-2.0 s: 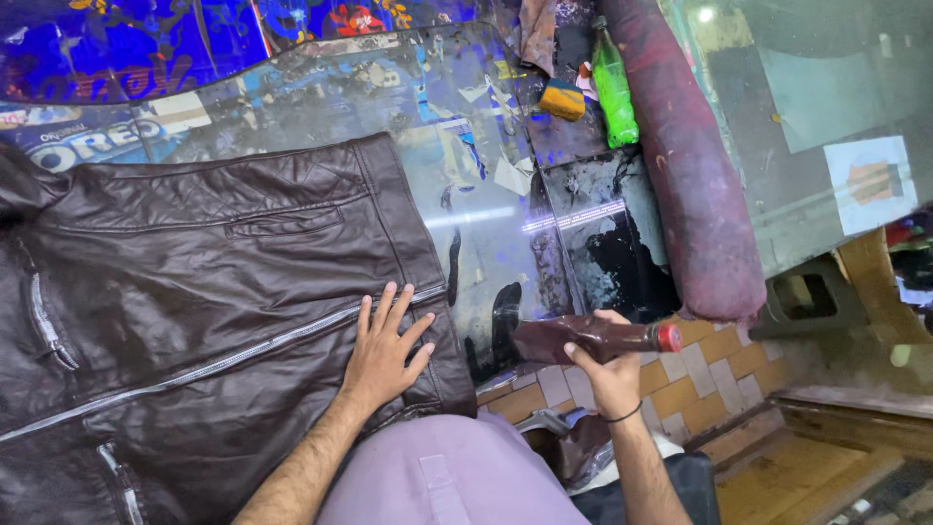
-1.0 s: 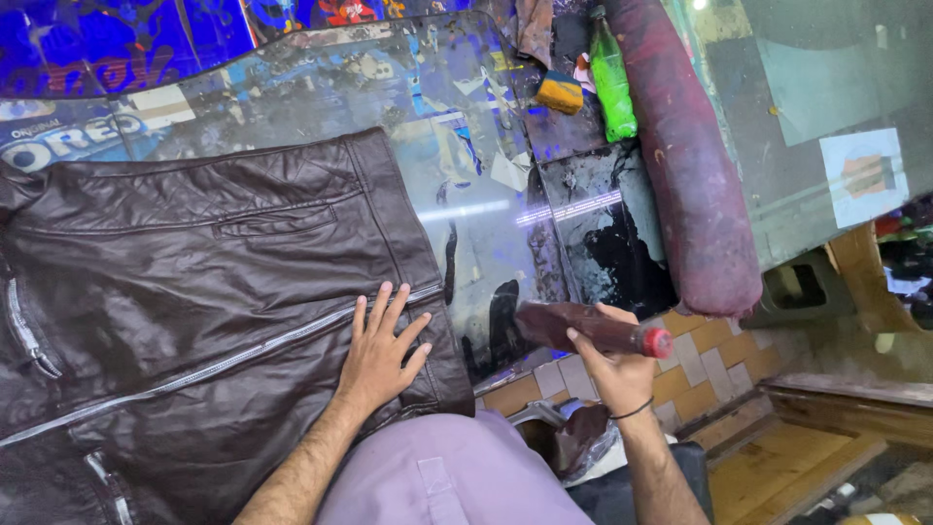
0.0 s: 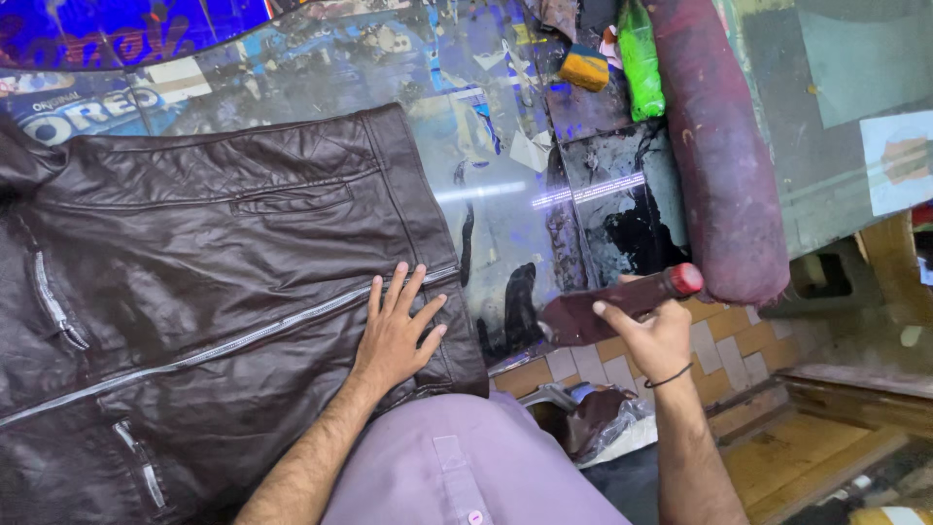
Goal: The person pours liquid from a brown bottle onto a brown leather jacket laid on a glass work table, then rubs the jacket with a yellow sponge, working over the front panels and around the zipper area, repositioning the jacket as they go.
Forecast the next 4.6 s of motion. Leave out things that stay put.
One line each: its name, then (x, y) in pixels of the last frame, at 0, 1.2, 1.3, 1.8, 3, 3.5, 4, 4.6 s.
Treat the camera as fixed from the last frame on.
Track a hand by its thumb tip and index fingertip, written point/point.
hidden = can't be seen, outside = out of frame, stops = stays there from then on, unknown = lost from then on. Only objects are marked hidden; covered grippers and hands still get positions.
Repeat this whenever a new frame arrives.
brown plastic bottle: (609, 308) (560, 325) (559, 328) stops
red bottle cap: (685, 280) (628, 308) (615, 311) hidden (625, 317) (625, 312) stops
left hand: (443, 330)/(442, 299) (540, 369)/(538, 293) (546, 366)/(552, 297) (518, 356)/(540, 295) (530, 356)/(545, 304) (539, 356)/(546, 304) stops
right hand: (600, 310)/(618, 285) (546, 344)/(562, 301) (544, 353)/(559, 303) (618, 302)/(632, 316) (616, 345)/(617, 301) (627, 340)/(616, 305) (612, 341)/(610, 296) (613, 345)/(613, 296)

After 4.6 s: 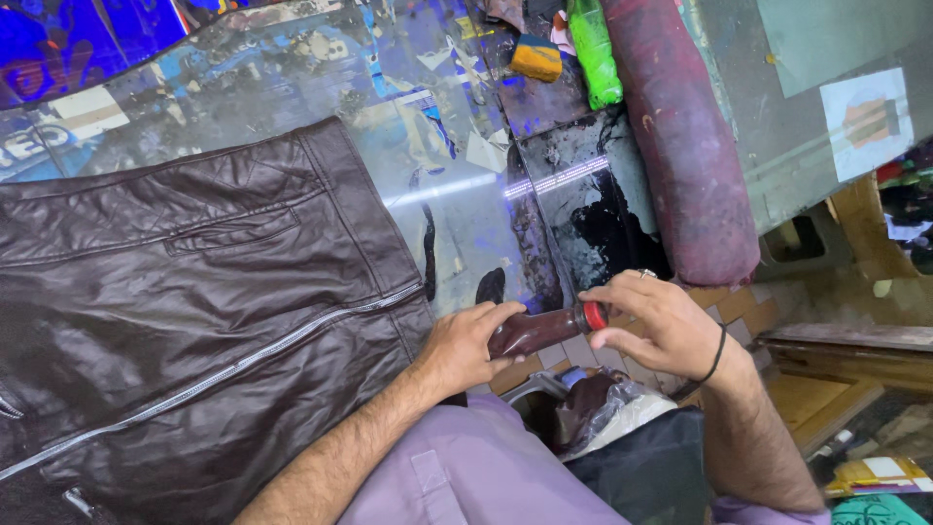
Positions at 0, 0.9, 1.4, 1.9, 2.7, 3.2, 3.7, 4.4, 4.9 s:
brown plastic bottle: (531, 332) (460, 368) (474, 320) (474, 346) (478, 287) (470, 199) (463, 178) stops
red bottle cap: (595, 315) (529, 123) (520, 112) stops
yellow sponge: (536, 60) (536, 60) (536, 60) (536, 62) (607, 262) (616, 244) (611, 241) (630, 238) (629, 238)
left hand: (520, 361)/(520, 310) (467, 388)/(460, 331) (490, 346)/(466, 293) (500, 356)/(483, 312) (491, 303)/(485, 266) (484, 206)/(481, 166) (479, 178)/(479, 142) (483, 186)/(487, 146) (483, 186)/(486, 144)
right hand: (590, 346)/(586, 295) (518, 131)/(549, 97) (524, 276)/(518, 248) (533, 94)/(542, 36) (592, 261)/(611, 240) (598, 231)/(611, 215) (593, 233)/(602, 221) (618, 237)/(669, 234) (615, 232)/(634, 217)

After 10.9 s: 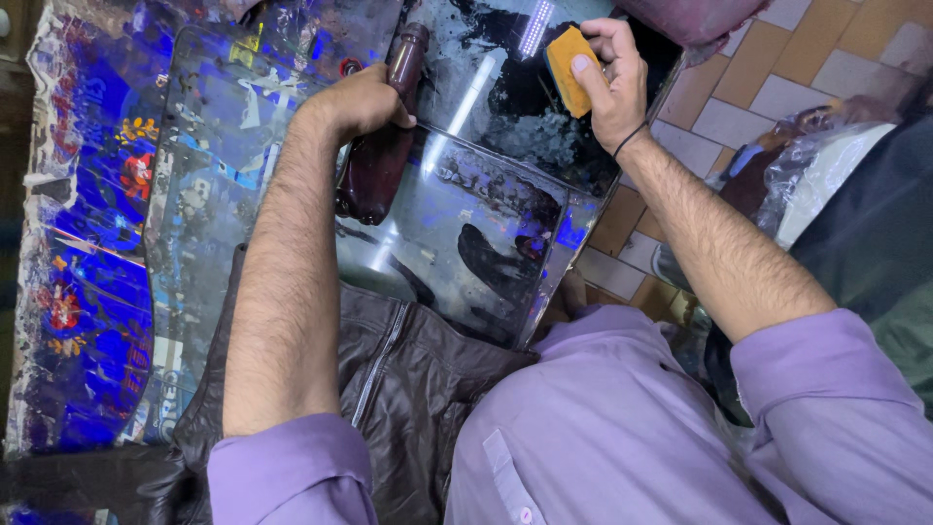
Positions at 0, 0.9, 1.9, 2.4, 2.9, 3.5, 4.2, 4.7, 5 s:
brown plastic bottle: (386, 128) (386, 129) (382, 128) (371, 131) (364, 131) stops
yellow sponge: (571, 71) (570, 71) (569, 72) (563, 75) (556, 76) (557, 76) (559, 75) (454, 21) (454, 46)
left hand: (413, 121)/(408, 93) (414, 121)/(410, 101) (412, 124)/(408, 100) (404, 123)/(405, 99) (394, 123)/(396, 112) (396, 126)/(396, 113) (393, 124)/(393, 91) (398, 135)/(401, 63) (397, 137)/(400, 73)
right hand: (573, 52)/(582, 17) (573, 53)/(582, 18) (569, 53)/(578, 16) (559, 55)/(569, 21) (552, 54)/(561, 19) (554, 54)/(562, 17) (554, 51)/(565, 14) outside (430, 4)/(426, 32)

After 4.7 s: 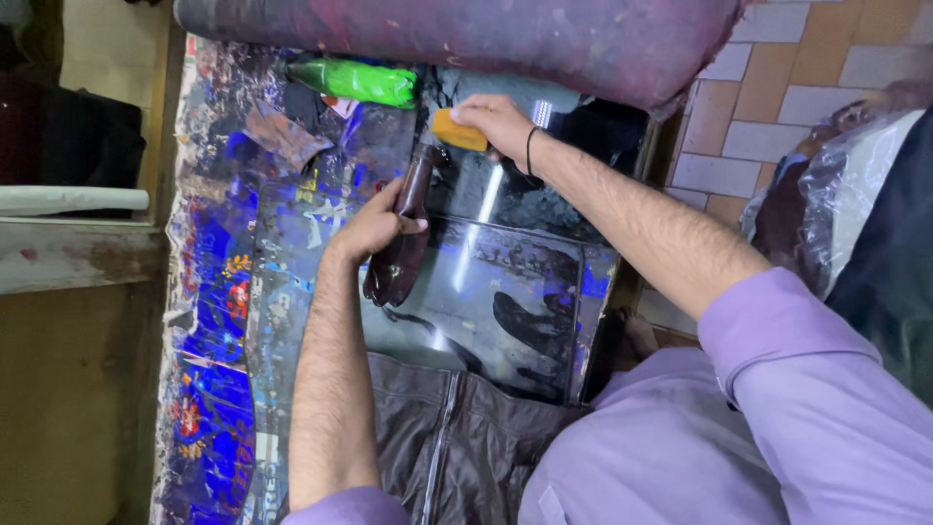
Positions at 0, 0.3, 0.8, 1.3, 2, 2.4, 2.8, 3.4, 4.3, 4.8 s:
brown plastic bottle: (404, 230) (400, 231) (374, 223) (350, 141) (374, 139) (371, 137) (350, 140) stops
yellow sponge: (459, 130) (464, 147) (558, 153) (580, 149) (585, 154) (590, 144) (589, 120) (502, 80) (565, 91) (556, 64)
left hand: (430, 226)/(425, 168) (430, 227)/(426, 176) (376, 175)/(361, 161) (317, 94)/(257, 121) (348, 101)/(332, 132) (360, 99)/(323, 144) (475, 323)/(439, 318) (521, 433)/(494, 428) (520, 426)/(495, 420) (520, 425)/(496, 420)
right hand: (438, 106)/(438, 114) (438, 122)/(440, 142) (555, 132)/(543, 123) (578, 127)/(568, 116) (585, 133)/(576, 122) (589, 124)/(579, 115) (588, 103)/(581, 89) (505, 92)/(483, 67) (567, 93)/(549, 77) (568, 84)/(552, 71)

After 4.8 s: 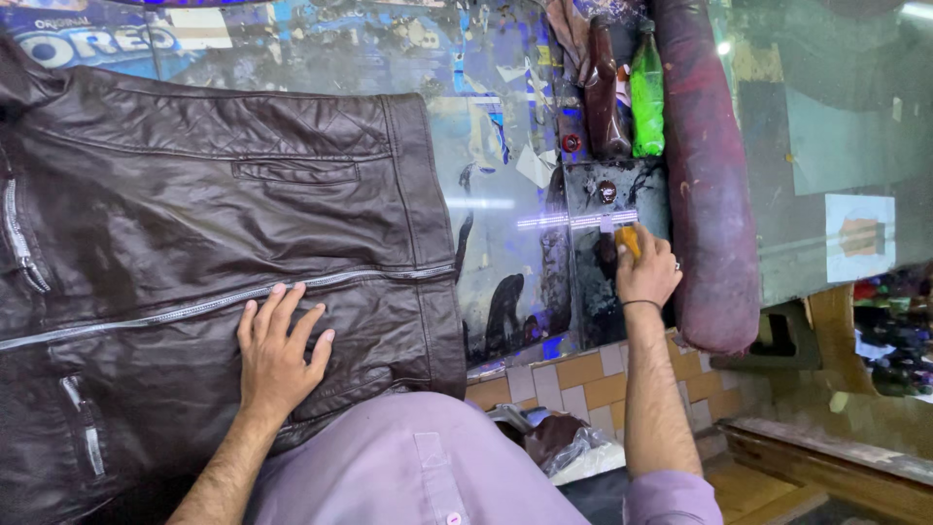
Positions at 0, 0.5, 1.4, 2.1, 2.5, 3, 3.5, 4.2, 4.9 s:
yellow sponge: (628, 241) (611, 268) (563, 224) (385, 237) (373, 236) (271, 237) (254, 252) (238, 253) (286, 235)
left hand: (331, 335)/(321, 308) (334, 333)/(324, 306) (415, 349)/(427, 319) (196, 276)/(187, 259) (206, 294)/(210, 285) (205, 228)/(190, 221) (176, 234)/(178, 233) (188, 215)/(185, 216) (229, 253)/(188, 208)
right hand: (616, 253)/(622, 239) (615, 274)/(615, 264) (568, 232)/(579, 212) (397, 232)/(376, 207) (383, 232)/(369, 207) (287, 233)/(247, 203) (264, 248)/(230, 212) (239, 259)/(235, 221) (299, 230)/(260, 209)

